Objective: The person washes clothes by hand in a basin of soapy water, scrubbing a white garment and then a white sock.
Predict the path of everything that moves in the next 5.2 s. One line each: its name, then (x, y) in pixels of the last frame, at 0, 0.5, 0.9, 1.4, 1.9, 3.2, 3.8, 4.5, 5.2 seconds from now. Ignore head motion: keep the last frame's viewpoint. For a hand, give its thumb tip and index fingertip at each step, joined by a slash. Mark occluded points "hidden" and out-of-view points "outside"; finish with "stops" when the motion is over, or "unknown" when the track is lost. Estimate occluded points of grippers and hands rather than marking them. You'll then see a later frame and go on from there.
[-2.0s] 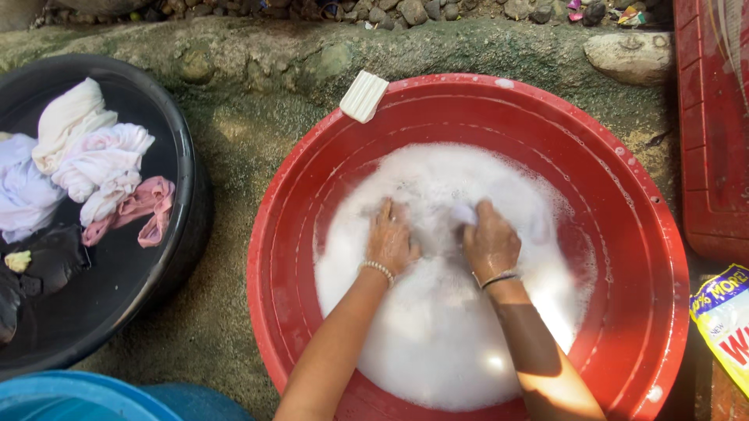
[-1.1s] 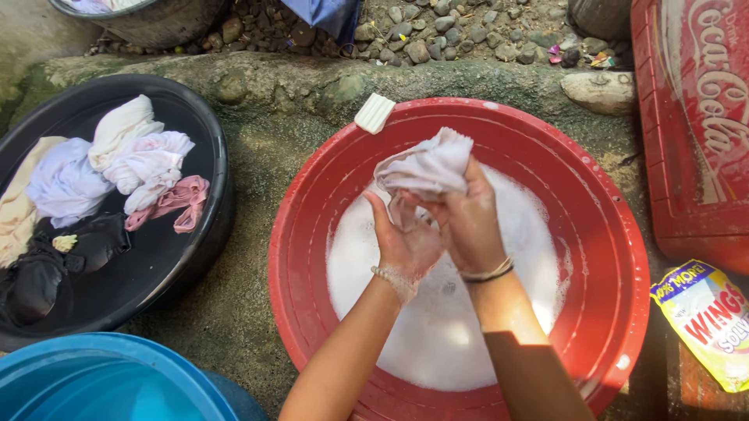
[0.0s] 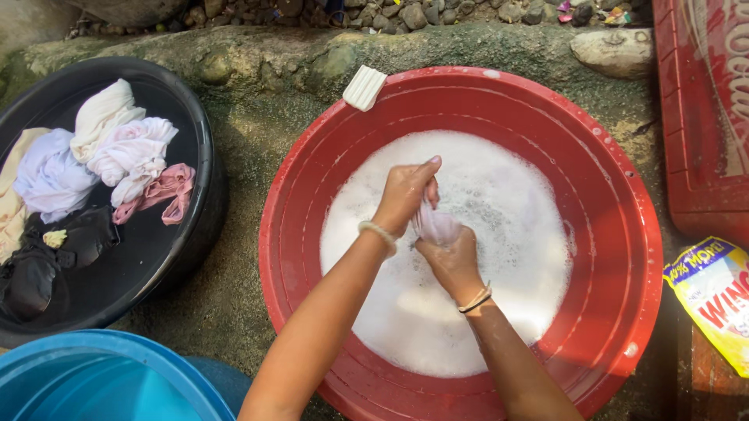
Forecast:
pinkish-white lace-trimmed garment: (435, 225) (438, 198) (432, 196) (450, 191) (445, 199) (466, 197) (486, 211) (338, 211) (188, 224)
left hand: (440, 157)/(437, 191) (474, 195)/(455, 220) (450, 180)/(445, 213) (406, 162)/(411, 155) (434, 214)/(437, 213) (419, 191)/(417, 192) (284, 146)/(284, 173) (333, 187)/(325, 175) (218, 191)/(200, 207)
right hand: (421, 241)/(426, 236) (406, 243)/(415, 222) (414, 230)/(425, 237) (427, 226)/(438, 227) (428, 229)/(433, 225) (437, 220)/(446, 216) (460, 229)/(469, 229) (345, 238)/(366, 176) (417, 238)/(427, 219)

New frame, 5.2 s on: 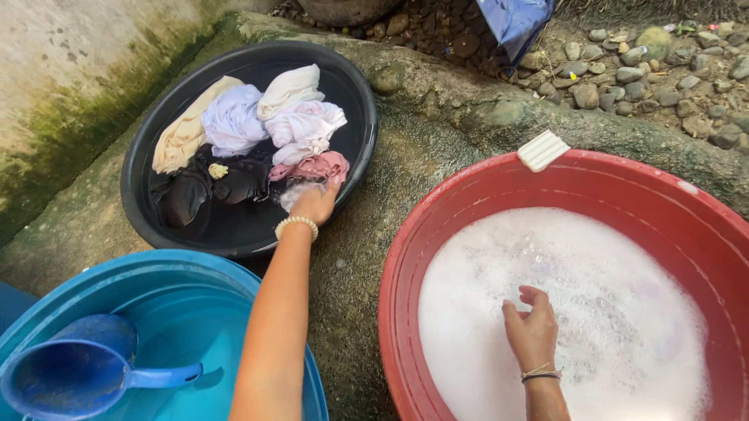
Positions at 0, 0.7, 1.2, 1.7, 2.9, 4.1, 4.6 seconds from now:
pinkish-white lace-trimmed garment: (300, 195) (292, 177) stops
white sock: hidden hidden hidden hidden (593, 322) (565, 287) (540, 307)
left hand: (336, 179)/(312, 185) (500, 284)/(489, 261) (547, 414)/(550, 379) (539, 280)/(548, 257) (657, 390)/(632, 380) (558, 247)/(550, 244) (549, 239)/(530, 262)
right hand: (505, 306)/(521, 291) (503, 352)/(505, 332) (579, 332)/(610, 322) (595, 348)/(620, 330) (609, 313)/(577, 290) (582, 310)/(588, 297) (560, 316)/(563, 315)

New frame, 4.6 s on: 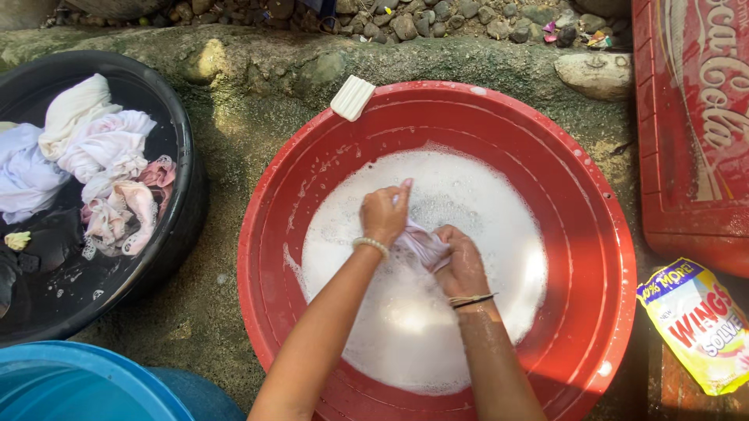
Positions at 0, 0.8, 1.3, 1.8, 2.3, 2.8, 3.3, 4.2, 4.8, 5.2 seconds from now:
white sock: (421, 243) (442, 248) (425, 235) (416, 235) (409, 238) (399, 251) (394, 246) (459, 250) (435, 235) (431, 225)
left hand: (409, 180)/(404, 206) (473, 241)/(468, 250) (410, 206)/(408, 211) (362, 198)/(381, 217) (408, 241)/(406, 235) (399, 238)/(401, 242) (392, 208)/(388, 237) (444, 218)/(442, 253) (436, 234)/(430, 238) (421, 201)/(425, 206)
right hand: (438, 244)/(439, 243) (455, 229)/(441, 226) (458, 221)/(439, 218) (434, 229)/(431, 227) (423, 242)/(423, 237) (417, 245)/(414, 237) (404, 252)/(402, 252) (489, 228)/(480, 222) (459, 223)/(449, 226) (452, 228)/(450, 218)

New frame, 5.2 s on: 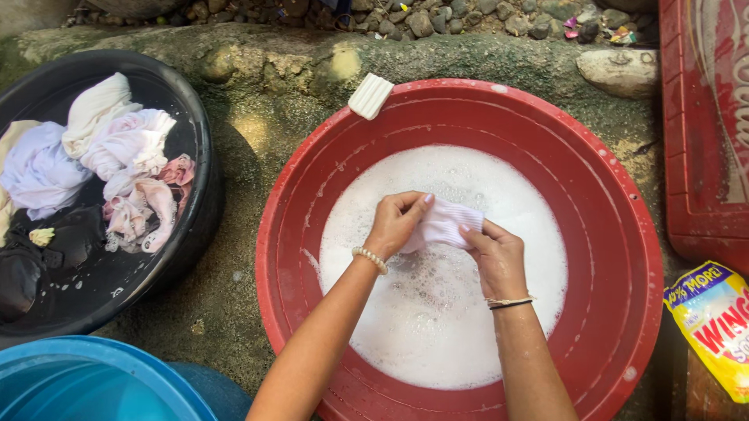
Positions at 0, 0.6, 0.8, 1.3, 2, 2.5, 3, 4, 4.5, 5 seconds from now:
white sock: (444, 225) (454, 229) (455, 228) (454, 247) (459, 257) (451, 251) (449, 259) (461, 265) (454, 229) (460, 227)
left hand: (433, 200)/(437, 205) (451, 206)/(450, 210) (449, 202)/(449, 215) (445, 245)/(457, 238) (460, 258)/(456, 262) (437, 264)/(441, 260) (459, 236)/(456, 249) (471, 202)/(467, 237) (446, 197)/(447, 192) (435, 175)/(426, 204)
right hand: (465, 228)/(463, 218) (466, 223)/(475, 234) (476, 228)/(481, 224) (469, 245)/(464, 225) (470, 225)/(462, 228) (466, 239)/(457, 245) (481, 220)/(452, 230) (451, 253)/(456, 263) (484, 217)/(465, 217) (494, 208)/(470, 223)

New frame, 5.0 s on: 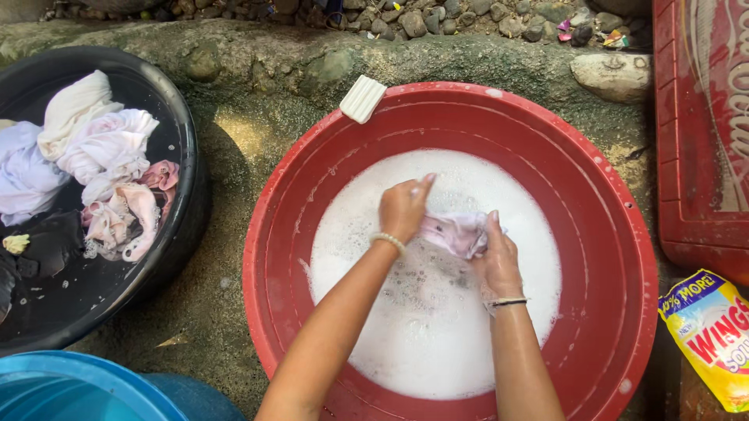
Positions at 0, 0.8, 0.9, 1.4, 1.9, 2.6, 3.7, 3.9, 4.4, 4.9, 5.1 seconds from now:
white sock: (454, 233) (439, 233) (454, 258) (470, 242) (499, 237) (497, 277) (508, 278) (521, 240) (486, 268) (492, 269) (494, 281)
left hand: (430, 178)/(420, 207) (418, 233)/(417, 227) (457, 260)/(456, 245) (457, 234)/(449, 214) (515, 268)/(516, 258) (519, 353)/(519, 342) (496, 207)/(479, 193) (542, 282)/(511, 235) (466, 211)/(471, 220) (484, 223)/(474, 236) (482, 210)/(477, 240)
right hand: (490, 215)/(465, 229) (447, 244)/(438, 243) (466, 234)/(443, 235) (465, 237)/(443, 239) (504, 230)/(488, 228) (492, 235)/(470, 226) (513, 234)/(491, 210) (517, 235)/(495, 218) (507, 245)/(490, 240) (494, 240)/(484, 247) (488, 241)/(480, 252)

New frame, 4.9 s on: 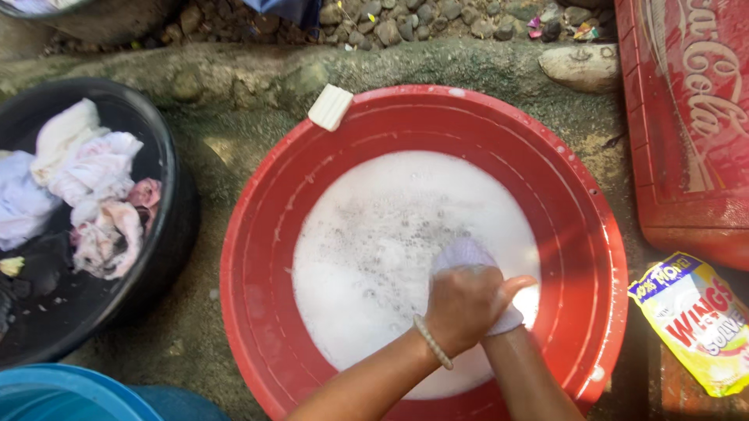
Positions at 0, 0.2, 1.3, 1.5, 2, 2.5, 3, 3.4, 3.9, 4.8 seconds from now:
white sock: (474, 269) (476, 281) (463, 266) (450, 268) (458, 277) (460, 270) (486, 246) (489, 250) (475, 267) (476, 258)
left hand: (462, 223)/(455, 237) (458, 210)/(456, 240) (395, 215)/(405, 226) (398, 209)/(417, 219) (421, 227)/(420, 246) (418, 220)/(427, 225) (523, 296)/(496, 246) (479, 276)/(488, 260) (456, 223)/(459, 222) (400, 221)/(417, 226)
right hand: (475, 240)/(465, 247) (471, 242)/(463, 253) (444, 234)/(433, 223) (422, 247)/(414, 230) (428, 259)/(407, 239) (432, 236)/(419, 230) (478, 226)/(455, 210) (496, 216)/(463, 201) (473, 218)/(449, 198) (469, 219)/(444, 215)

